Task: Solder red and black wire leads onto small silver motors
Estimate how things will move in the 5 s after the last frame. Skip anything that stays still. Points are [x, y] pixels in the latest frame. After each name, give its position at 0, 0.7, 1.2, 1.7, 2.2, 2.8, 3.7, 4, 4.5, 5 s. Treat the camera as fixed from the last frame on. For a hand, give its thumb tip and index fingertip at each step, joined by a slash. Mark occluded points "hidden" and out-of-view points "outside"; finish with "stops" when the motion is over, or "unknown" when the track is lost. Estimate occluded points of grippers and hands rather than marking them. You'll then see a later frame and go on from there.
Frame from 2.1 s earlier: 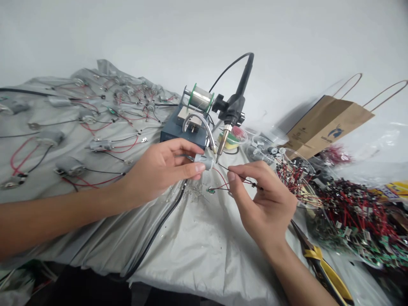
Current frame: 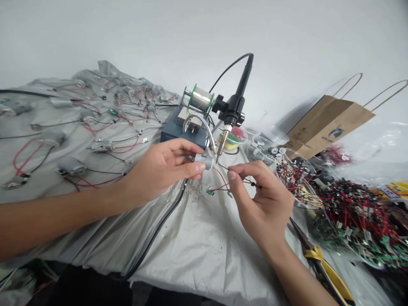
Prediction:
small silver motor with leads: [205, 162] [205, 161] [203, 162] [204, 161] [204, 162] [204, 163] [203, 165] [204, 168] [205, 172] [206, 176]
black wire lead: [235, 173] [235, 173] [235, 173] [235, 174] [234, 174] [234, 175] [233, 175] [235, 177] [235, 179] [244, 191]
left hand: [208, 166]/[204, 155] [208, 165]/[204, 155] [207, 165]/[203, 154] [208, 163]/[205, 153] [208, 165]/[204, 154] [210, 166]/[205, 154] [208, 167]/[204, 157] [208, 170]/[204, 161] [210, 173]/[206, 164] [210, 178]/[207, 165]
right hand: [232, 171]/[228, 174] [232, 172]/[228, 173] [232, 172]/[228, 174] [232, 173]/[227, 173] [231, 172]/[226, 172] [231, 173]/[226, 173] [232, 174]/[227, 175] [233, 176]/[228, 178] [233, 180]/[228, 181] [242, 174]/[231, 175]

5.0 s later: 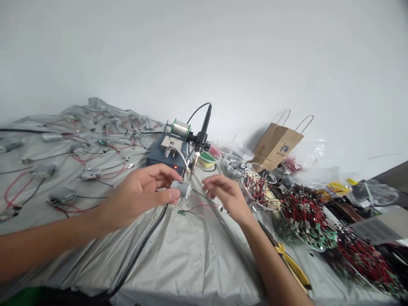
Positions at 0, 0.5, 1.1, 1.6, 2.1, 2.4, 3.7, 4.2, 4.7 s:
small silver motor with leads: [180, 190] [178, 187] [181, 199] [181, 207] [182, 206] [180, 201] outside hidden hidden
black wire lead: [205, 197] [209, 188] [209, 184] [202, 179] [204, 183] hidden hidden hidden hidden
left hand: [182, 190]/[181, 182] [178, 184]/[177, 176] [182, 198]/[182, 190] [183, 200]/[182, 198] [182, 205]/[182, 195] [181, 199]/[176, 192] outside unknown
right hand: [209, 186]/[202, 188] [177, 263]/[179, 250] [188, 216]/[195, 212] [186, 215]/[196, 213] [187, 212]/[198, 209] [187, 218]/[200, 211] unknown

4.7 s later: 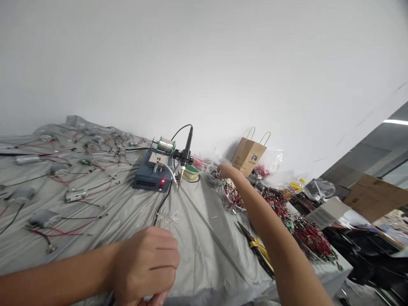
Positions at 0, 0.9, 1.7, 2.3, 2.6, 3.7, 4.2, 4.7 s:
small silver motor: hidden [222, 161] [205, 226] [205, 227] [201, 226] [190, 236] [189, 226] [181, 228]
red wire lead: hidden hidden hidden hidden hidden hidden [215, 141] [207, 168]
left hand: [165, 283]/[158, 300] [173, 268]/[175, 281] [185, 221]/[190, 226] [184, 223]/[193, 226] [185, 222]/[192, 226] [190, 238]/[188, 238] [190, 218]/[192, 226] [184, 219]/[184, 220]

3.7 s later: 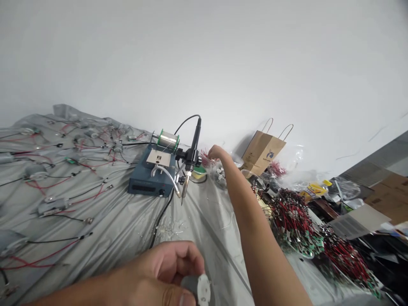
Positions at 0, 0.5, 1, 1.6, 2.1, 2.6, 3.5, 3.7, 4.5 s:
small silver motor: [198, 290] [196, 265] [185, 265] [161, 213] [167, 213] [168, 207] stops
red wire lead: hidden [226, 136] [218, 173] [199, 206] [190, 211] stops
left hand: outside/[194, 282] [197, 258]/[199, 257] [188, 255]/[189, 249] [162, 209]/[162, 205] [171, 214]/[170, 205] [170, 211]/[169, 200] [170, 211]/[169, 199] [171, 211]/[170, 200] [172, 208]/[170, 199]
right hand: [203, 155]/[206, 154] [216, 135]/[218, 137] [222, 172]/[220, 173] [201, 205]/[200, 208] [194, 213]/[192, 215] [194, 212]/[193, 212] stops

